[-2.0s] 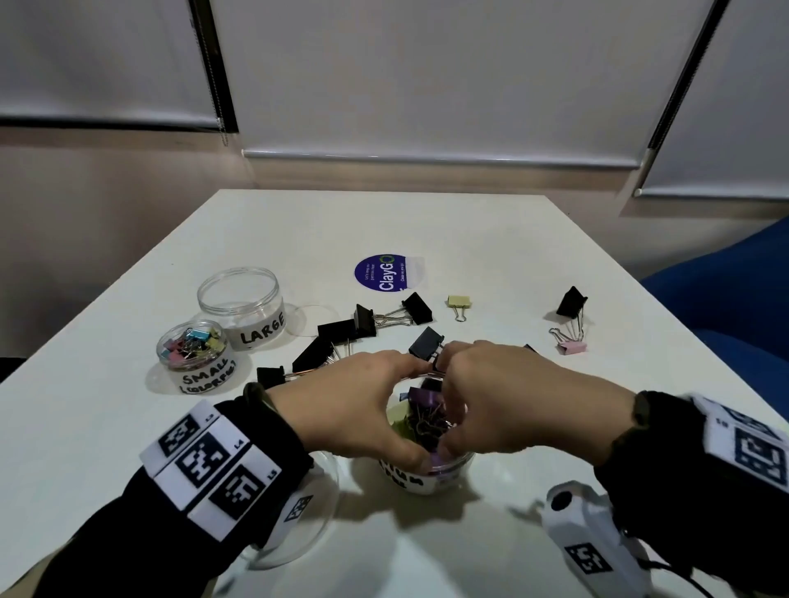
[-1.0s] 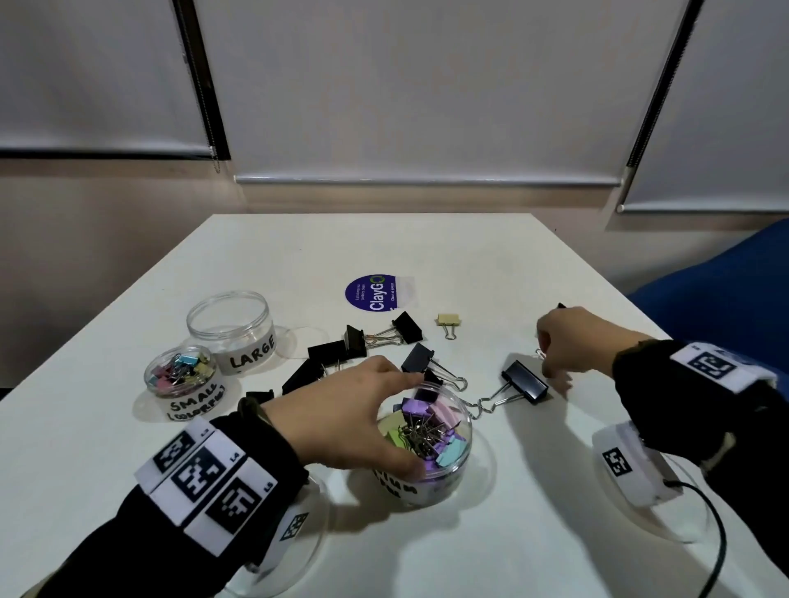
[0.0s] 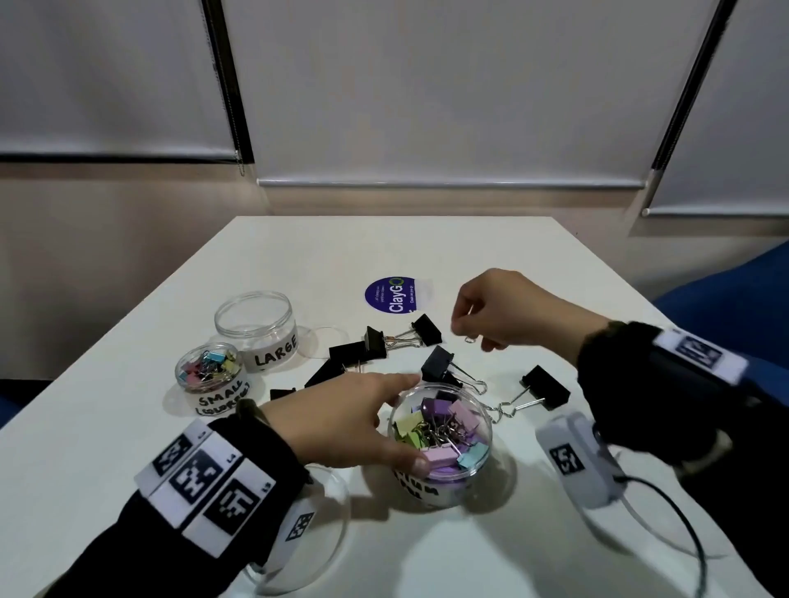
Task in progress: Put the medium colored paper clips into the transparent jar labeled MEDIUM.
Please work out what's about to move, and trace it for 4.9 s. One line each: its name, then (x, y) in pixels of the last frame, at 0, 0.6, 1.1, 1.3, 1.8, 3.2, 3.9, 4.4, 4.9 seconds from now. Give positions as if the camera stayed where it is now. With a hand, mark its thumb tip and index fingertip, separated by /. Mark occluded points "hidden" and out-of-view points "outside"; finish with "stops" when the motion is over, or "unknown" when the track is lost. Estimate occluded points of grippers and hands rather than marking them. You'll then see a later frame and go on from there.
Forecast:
clear jar labeled MEDIUM: (440, 446) (440, 446) (440, 446) (440, 446) (440, 446) (521, 436) (543, 471) (527, 484) (518, 468)
clear round jar lid: (293, 530) (293, 530) (293, 530) (293, 530) (293, 530) (293, 530) (302, 554) (401, 500) (401, 500)
yellow binder clip: hidden hidden hidden hidden (411, 431) (498, 408) (513, 428) (511, 439) hidden
left hand: (432, 466)/(433, 369) (447, 472)/(440, 367) (449, 474)/(414, 393) (442, 474)/(409, 412) (389, 470)/(404, 445) (371, 471)/(378, 435) (276, 540)/(294, 478) (368, 444)/(362, 417) (302, 333)/(254, 295)
right hand: (457, 325)/(457, 327) (471, 341)/(463, 332) (467, 350)/(459, 326) (440, 369)/(439, 349) (407, 425)/(401, 408) (543, 441)/(550, 446) (563, 478)/(579, 484) (506, 495)/(545, 504) (515, 461)/(522, 460)

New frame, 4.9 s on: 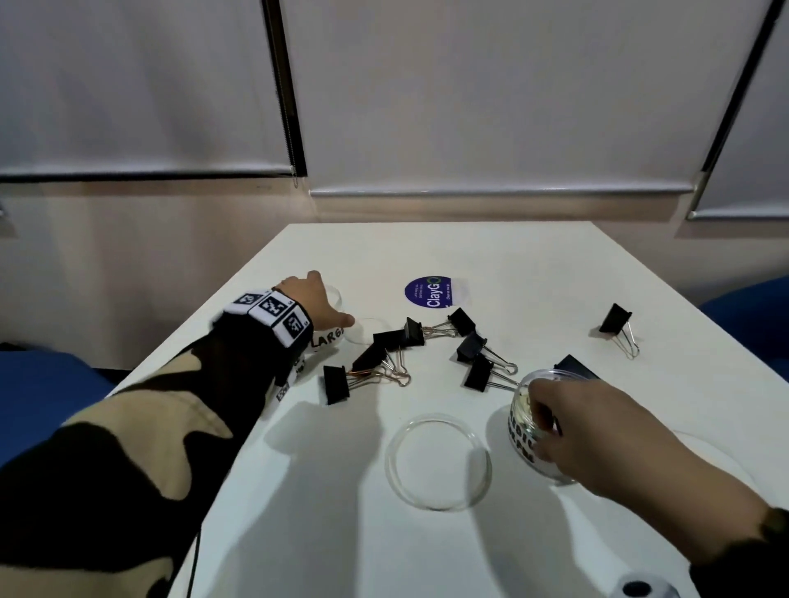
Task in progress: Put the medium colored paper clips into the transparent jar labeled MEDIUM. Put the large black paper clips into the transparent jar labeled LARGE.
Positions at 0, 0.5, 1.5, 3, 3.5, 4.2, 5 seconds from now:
clear jar labeled MEDIUM: (542, 424) (527, 353) (424, 305) stops
clear jar labeled LARGE: (325, 321) (343, 313) (327, 409) (329, 394) (312, 398) stops
large black binder clip: (369, 359) (369, 359) (369, 359) (369, 359) (374, 360) (389, 339) (322, 400)
left hand: (352, 319)/(312, 286) (367, 310)/(329, 275) (363, 434)/(355, 331) (351, 429)/(345, 337) (348, 433)/(353, 343) (345, 434)/(349, 347) (342, 443)/(338, 382)
right hand: (541, 424)/(547, 422) (513, 408)/(525, 388) (415, 348)/(383, 319) (358, 344)/(339, 316) (372, 366)/(366, 359) (399, 355)/(386, 322) (327, 413)/(314, 381)

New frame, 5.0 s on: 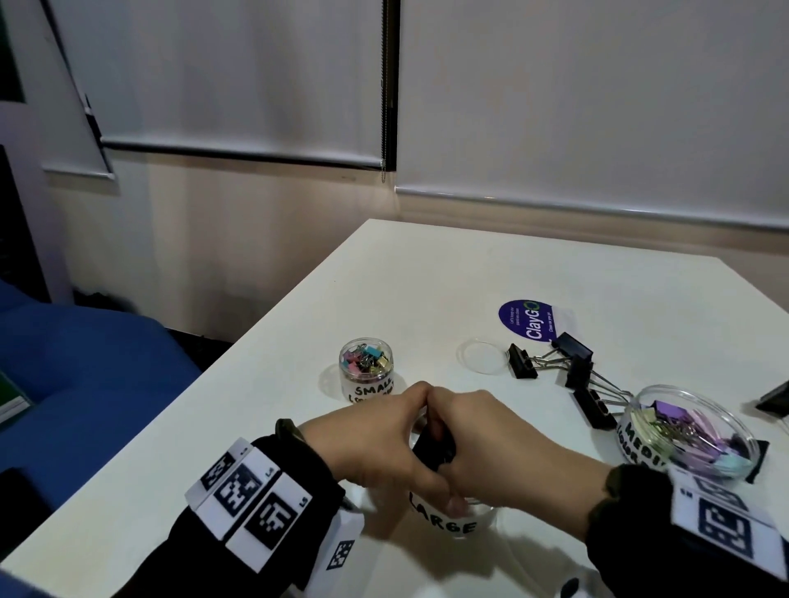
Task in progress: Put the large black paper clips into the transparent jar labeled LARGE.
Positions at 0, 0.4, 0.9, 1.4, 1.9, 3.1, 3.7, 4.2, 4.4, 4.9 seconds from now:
clear jar labeled LARGE: (450, 487) (450, 487) (450, 487) (450, 487) (464, 469) (450, 469) (490, 443) stops
large black binder clip: (422, 417) (422, 417) (422, 417) (437, 406) (452, 382) (473, 441) hidden hidden hidden hidden
large black binder clip: (594, 408) (594, 408) (594, 408) (594, 408) (594, 408) (594, 408) (594, 408) (594, 408) (594, 408) (581, 418)
left hand: (453, 509)/(445, 425) (459, 509)/(457, 406) (461, 500)/(452, 388) (467, 488)/(467, 385) (433, 418)/(448, 390) (419, 399)/(427, 401) (420, 396)/(432, 398) (459, 391)/(489, 376) (464, 394)/(487, 377) (522, 472)/(501, 368)
right hand: (432, 462)/(418, 419) (442, 463)/(425, 462) (466, 381)/(430, 387) (428, 422)/(420, 398) (446, 410)/(442, 384) (497, 424)/(420, 432) (541, 355)/(481, 344) (628, 407)/(601, 396) (639, 421)/(631, 417) (610, 399)/(600, 408)

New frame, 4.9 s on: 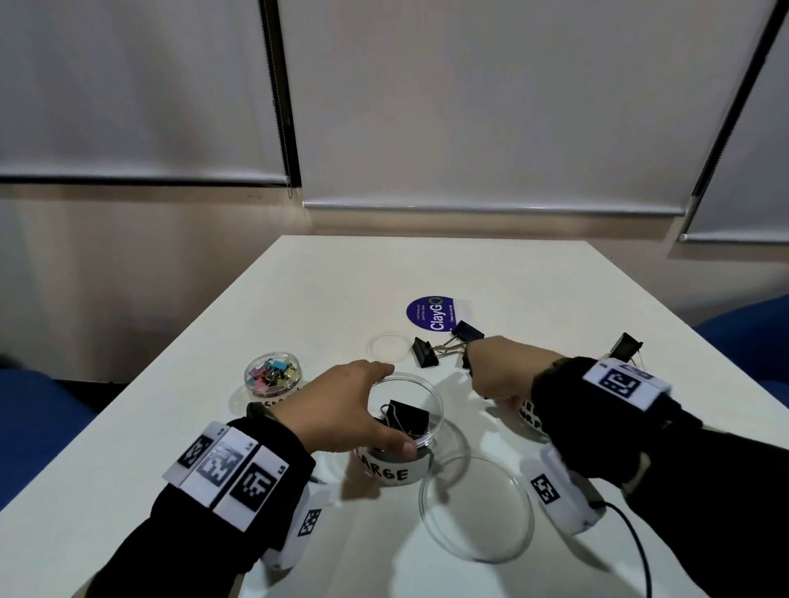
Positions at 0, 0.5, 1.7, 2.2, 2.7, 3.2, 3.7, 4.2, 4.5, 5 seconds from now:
large black binder clip: (472, 395) (463, 403) (392, 369) (396, 420) hidden hidden hidden hidden hidden hidden
large black binder clip: (424, 353) (424, 353) (424, 353) (424, 353) (424, 353) (418, 362) (386, 382) (372, 412) stops
large black binder clip: (467, 356) (467, 356) (467, 356) (467, 356) (467, 356) (467, 356) (467, 356) (467, 356) (453, 354) (433, 350)
left hand: (413, 448)/(395, 361) (400, 452)/(383, 364) (378, 456)/(371, 358) (394, 452)/(391, 360) (391, 456)/(388, 365) (389, 456)/(386, 369) (392, 453)/(389, 378) (389, 456)/(385, 369) stops
right hand: (487, 371)/(483, 381) (491, 433)/(468, 404) (397, 390)/(385, 368) (403, 371)/(389, 375) (452, 353)/(433, 335) (415, 376)/(402, 342) (359, 369)/(403, 362) (443, 345)/(454, 326) (492, 385)/(490, 367) (456, 367)/(447, 350)

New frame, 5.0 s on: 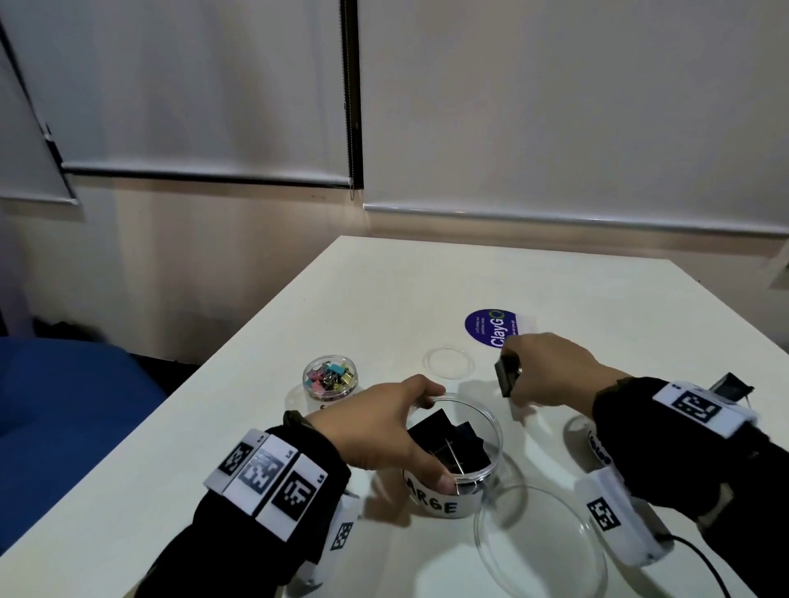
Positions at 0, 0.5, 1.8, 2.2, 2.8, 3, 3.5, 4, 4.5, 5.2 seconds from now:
clear jar labeled MEDIUM: (597, 441) (597, 441) (597, 441) (597, 441) (597, 441) (597, 441) (597, 441) (597, 441) (597, 441) (647, 441)
clear jar labeled LARGE: (452, 456) (452, 456) (452, 456) (452, 456) (452, 456) (452, 456) (452, 456) (452, 456) (452, 456) (484, 462)
large black binder clip: (507, 374) (447, 429) (473, 460) (478, 445) (483, 447) (478, 444) (478, 447) hidden hidden hidden
large black binder clip: (535, 353) (535, 353) (526, 370) (526, 378) (525, 393) (528, 395) (514, 402) (488, 457) (472, 466) hidden
left hand: (452, 487)/(448, 387) (398, 447)/(431, 386) (449, 435)/(461, 430) (460, 445)/(434, 445) (455, 427)/(449, 423) (458, 442)/(456, 425) (425, 419)/(423, 396) (406, 416)/(422, 399) (430, 411)/(451, 399) (534, 511)/(487, 388)
right hand: (524, 391)/(513, 372) (465, 443)/(410, 402) (542, 392)/(543, 378) (533, 382)/(523, 371) (519, 403)/(515, 378) (522, 404)/(515, 378) (491, 410)/(486, 378) (473, 451)/(447, 443) (470, 465)/(476, 469) (643, 445)/(653, 426)

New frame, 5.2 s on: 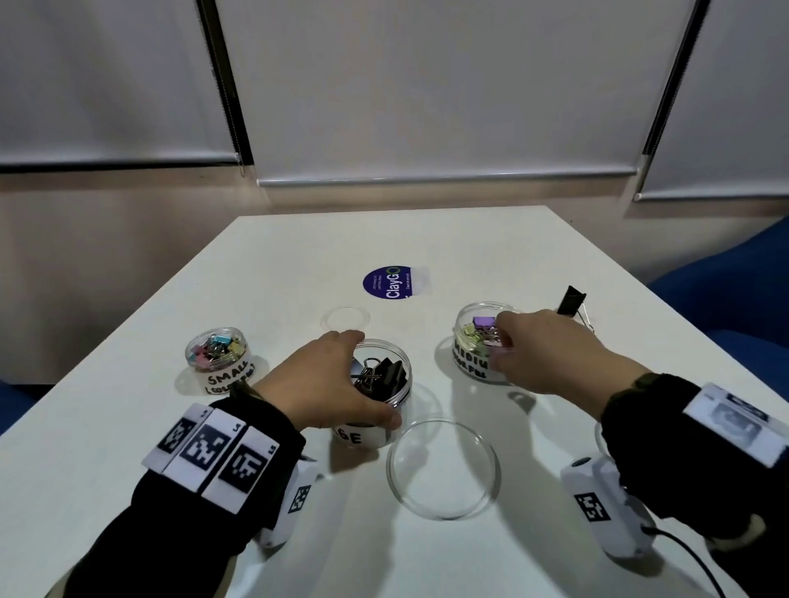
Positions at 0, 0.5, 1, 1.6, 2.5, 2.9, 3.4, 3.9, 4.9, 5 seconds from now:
clear jar labeled MEDIUM: (486, 343) (443, 305) stops
clear jar labeled LARGE: (370, 395) (408, 377) (410, 378) (408, 375) (410, 382) stops
large black binder clip: (545, 346) (548, 347) (535, 361) (479, 395) (394, 360) (397, 366) (400, 357) (415, 362) hidden hidden
large black binder clip: (571, 301) (571, 301) (571, 301) (571, 301) (571, 301) (571, 301) (570, 301) (569, 301) (424, 310) (420, 321)
left hand: (402, 421)/(366, 329) (434, 405)/(404, 318) (431, 410)/(407, 319) (400, 409)/(393, 318) (388, 403)/(384, 337) (390, 369)/(389, 321) (417, 363)/(429, 328) (433, 401)/(414, 308) (397, 318)/(394, 318) (396, 321)/(393, 327)
right hand: (494, 350)/(503, 335) (554, 345)/(537, 311) (562, 390)/(535, 364) (518, 412)/(466, 371) (414, 357)/(377, 341) (412, 379)/(376, 362) (496, 296)/(491, 287) (587, 300)/(551, 279) (418, 336)/(409, 307) (424, 338)/(409, 306)

